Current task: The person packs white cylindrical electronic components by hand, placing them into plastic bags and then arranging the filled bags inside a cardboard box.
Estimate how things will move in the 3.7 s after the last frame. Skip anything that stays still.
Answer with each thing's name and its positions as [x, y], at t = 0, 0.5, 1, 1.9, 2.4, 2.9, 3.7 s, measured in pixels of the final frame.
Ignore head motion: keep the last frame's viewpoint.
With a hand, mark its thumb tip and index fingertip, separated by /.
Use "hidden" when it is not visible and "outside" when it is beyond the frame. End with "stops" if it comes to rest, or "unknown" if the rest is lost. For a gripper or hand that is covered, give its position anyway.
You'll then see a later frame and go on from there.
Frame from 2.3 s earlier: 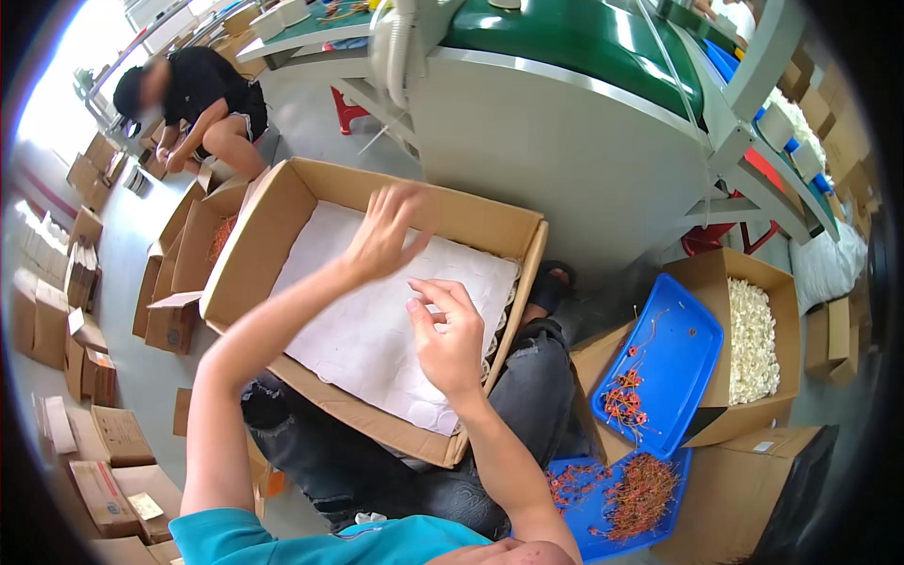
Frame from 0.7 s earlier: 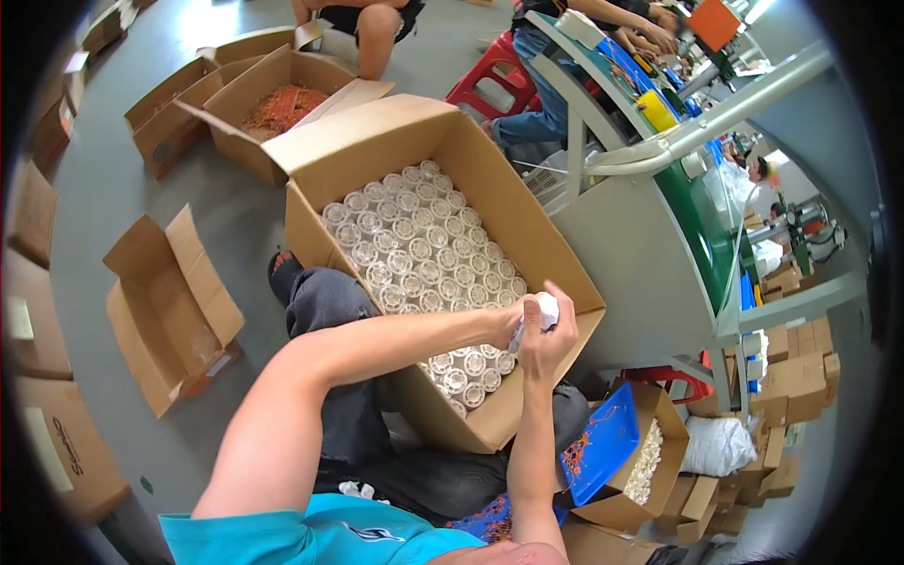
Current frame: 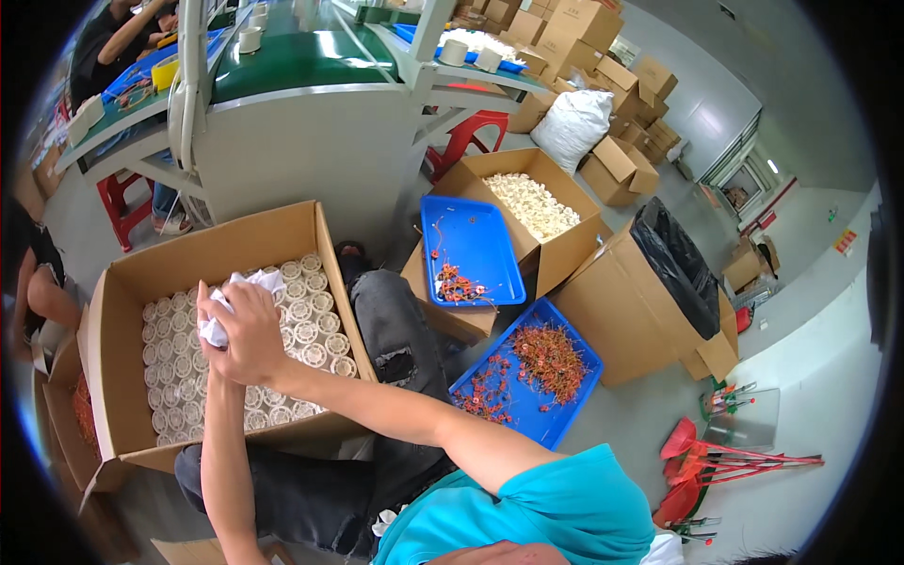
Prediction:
white paper sheet: [237, 304] [548, 229] [779, 200] hidden hidden hidden hidden
left hand: [202, 297]/[227, 282] [363, 380]/[364, 340] [289, 339]/[283, 326] [354, 334]/[354, 327] [353, 346]/[354, 343] [354, 352]/[357, 346] [350, 347]/[350, 341]
right hand: [208, 332]/[206, 294] [539, 220]/[549, 196] [752, 197]/[774, 192] [326, 267]/[325, 260] [316, 254]/[319, 250] [295, 241]/[295, 242] [327, 285]/[322, 275]

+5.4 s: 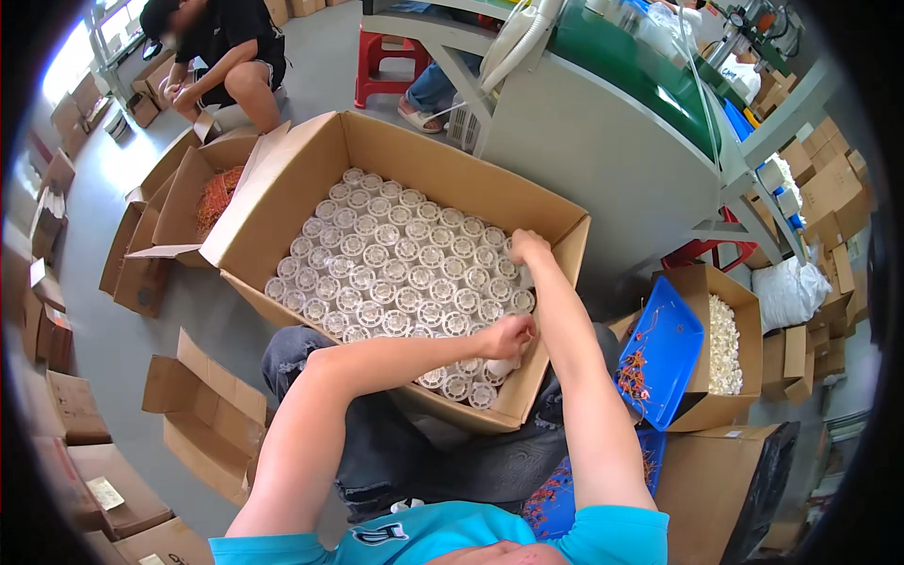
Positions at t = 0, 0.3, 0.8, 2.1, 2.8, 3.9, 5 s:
bunch of clear plastic bags: hidden hidden hidden [521, 294] [541, 297] [524, 280] [522, 304]
white cylindrical component: [500, 366] [502, 358] [506, 346] stops
left hand: [526, 338]/[534, 329] [526, 336]/[538, 325] [485, 324]/[485, 310] [515, 299]/[514, 290] [489, 303]/[490, 294] [512, 290]/[505, 278] [485, 326]/[489, 316]
right hand: [519, 249]/[518, 243] [521, 255]/[517, 246] [528, 222]/[529, 217] [510, 262]/[506, 257] [530, 283]/[530, 272] [522, 257]/[530, 251] [520, 278]/[522, 270]

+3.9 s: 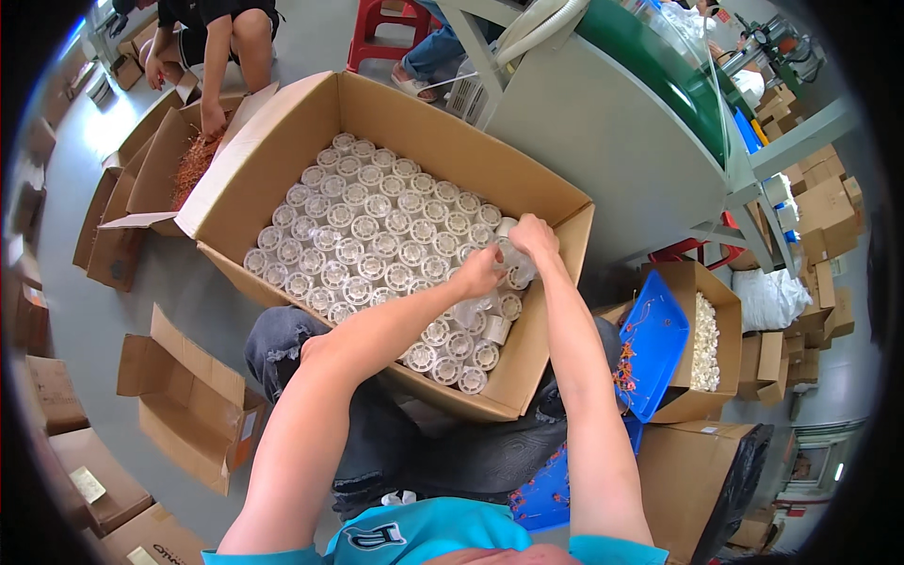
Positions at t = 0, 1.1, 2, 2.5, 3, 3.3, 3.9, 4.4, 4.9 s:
bunch of clear plastic bags: [516, 263] [513, 287] [515, 297] [508, 362] [514, 338] [510, 361] [497, 391] [509, 379] [510, 379]
bunch of clear plastic bags: [472, 307] [450, 315] [438, 326] [436, 332] [444, 322] [447, 332] [437, 353] [450, 346] [449, 340]
left hand: [504, 272]/[497, 259] [473, 308]/[477, 297] [469, 315]/[467, 305] [466, 331]/[468, 322] [483, 300]/[486, 296] [485, 301]/[490, 294] [467, 351]/[471, 346] [464, 350]/[463, 344] [477, 344]/[479, 337]
right hand: [515, 238]/[523, 233] [513, 261]/[514, 252] [509, 274]/[513, 267] [496, 346]/[491, 338] [489, 342]/[482, 334] [503, 345]/[503, 341] [470, 380]/[471, 375] [465, 372]/[468, 369] [464, 383]/[466, 369]

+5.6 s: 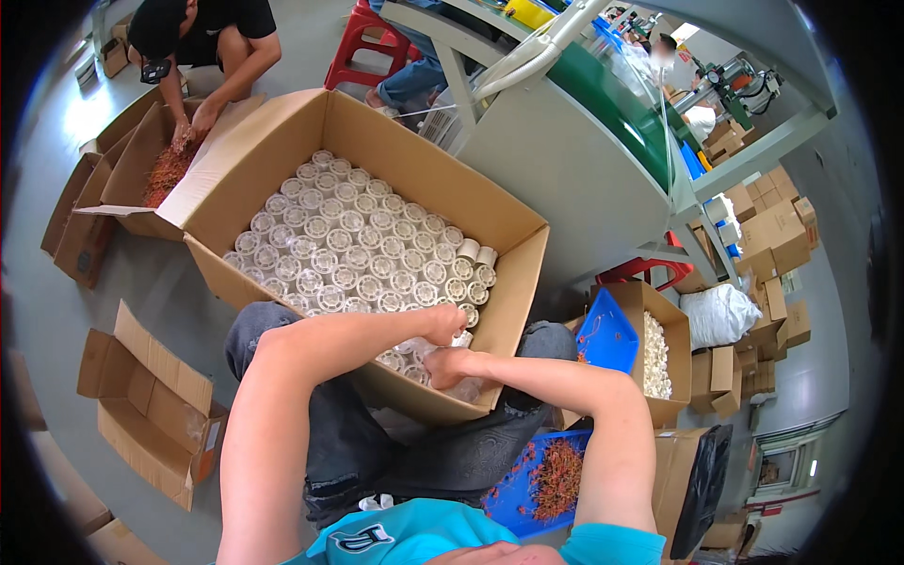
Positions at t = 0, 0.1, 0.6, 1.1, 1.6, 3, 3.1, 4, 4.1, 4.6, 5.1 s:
bunch of clear plastic bags: [466, 387] [465, 388] [463, 394] [467, 391] [470, 338] [465, 261] [464, 274] [473, 275] [470, 272] [456, 260] [452, 256]
bunch of clear plastic bags: [418, 347] [418, 347] [381, 363] [379, 368] [386, 371] [395, 378] [408, 374] [406, 274] [408, 277] [406, 265] [401, 275]
white cylindrical component: [468, 251] [468, 251] [468, 251] [468, 251] [468, 251] [451, 235] [449, 235] [445, 241] [445, 238] hidden hidden
left hand: [448, 339]/[456, 335] [449, 336]/[457, 334] [403, 391]/[412, 385] [395, 389]/[405, 389] [401, 381]/[410, 375] [438, 389]/[430, 381] [458, 369]/[444, 363] [419, 253]/[419, 248] [419, 255]/[417, 250] [419, 236]/[421, 232] [418, 241]/[422, 233]
right hand: [437, 380]/[439, 377] [438, 379]/[441, 378] [440, 392]/[441, 386] [447, 385]/[444, 388] [461, 308]/[457, 310] [468, 229]/[460, 224] [463, 238]/[455, 234] [456, 243]/[451, 235] [457, 237]/[452, 229] [440, 229]/[435, 226] [447, 216]/[440, 209]

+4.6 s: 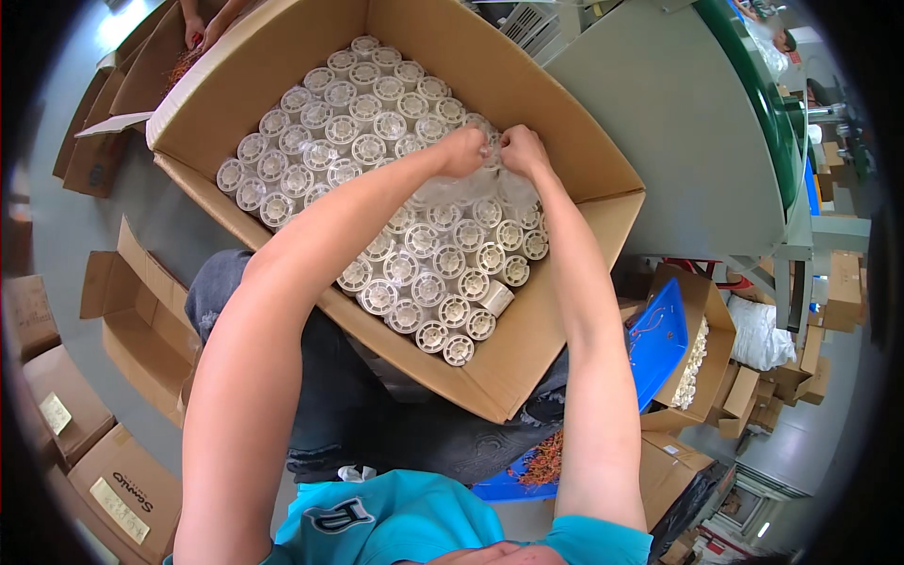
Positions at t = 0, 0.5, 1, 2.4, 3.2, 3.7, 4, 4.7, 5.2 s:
bunch of clear plastic bags: [518, 194] [514, 191] [517, 176] [516, 242] [503, 264] [502, 263] [508, 263] [503, 266] [487, 290]
bunch of clear plastic bags: [455, 188] [447, 200] [442, 206] [423, 220] [387, 220] [392, 223] [397, 219] [407, 219] [381, 243]
left hand: [477, 156]/[482, 151] [475, 162]/[482, 153] [490, 174]/[486, 161] [463, 199]/[473, 184] [432, 227]/[439, 209] [441, 225]/[444, 204] [455, 210]/[457, 193] [448, 197]/[447, 186] [409, 253]/[422, 234]
right hand: [506, 152]/[501, 146] [518, 139]/[512, 128] [536, 131]/[526, 119] [494, 205]/[491, 195] [480, 229]/[477, 224] [477, 232]/[473, 228] [483, 231]/[469, 223] [496, 222]/[469, 213] [450, 259]/[454, 252]

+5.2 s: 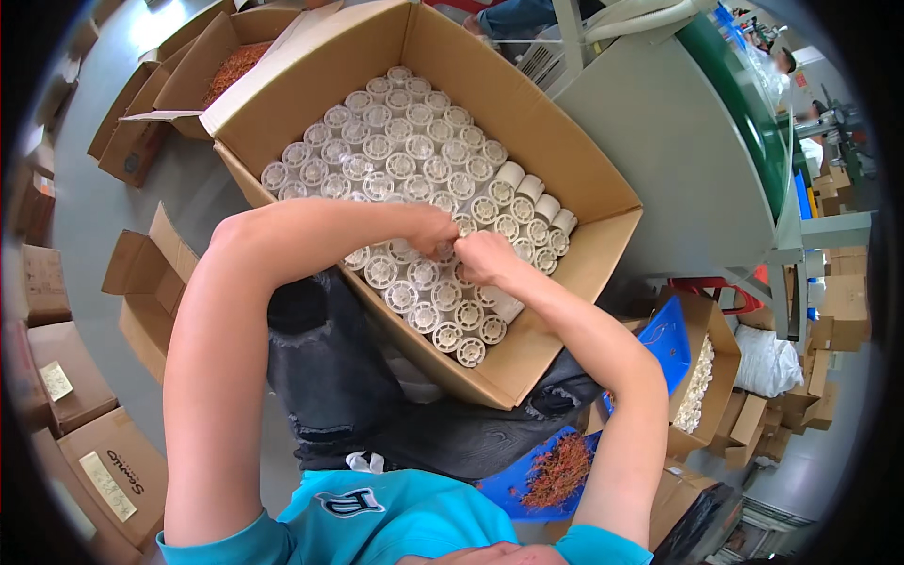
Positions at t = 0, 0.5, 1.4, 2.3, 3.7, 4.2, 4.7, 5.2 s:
bunch of clear plastic bags: [500, 297] [499, 303] [512, 297] [485, 316] [468, 336] [465, 320] [473, 284] [447, 302]
bunch of clear plastic bags: [405, 250] [406, 250] [407, 242] [380, 265] [356, 282] [361, 287] [360, 277] [308, 238]
left hand: [431, 260]/[442, 244] [435, 257]/[440, 246] [442, 243]/[444, 231] [405, 282]/[420, 271] [383, 300]/[395, 292] [388, 308]/[400, 304] [407, 309]/[409, 302] [340, 250]/[350, 243]
right hand: [468, 267]/[471, 261] [475, 273]/[473, 271] [486, 264]/[481, 263] [456, 298]/[454, 297] [432, 329]/[432, 324] [437, 292]/[423, 295] [457, 240]/[437, 229] [423, 267]/[413, 270]

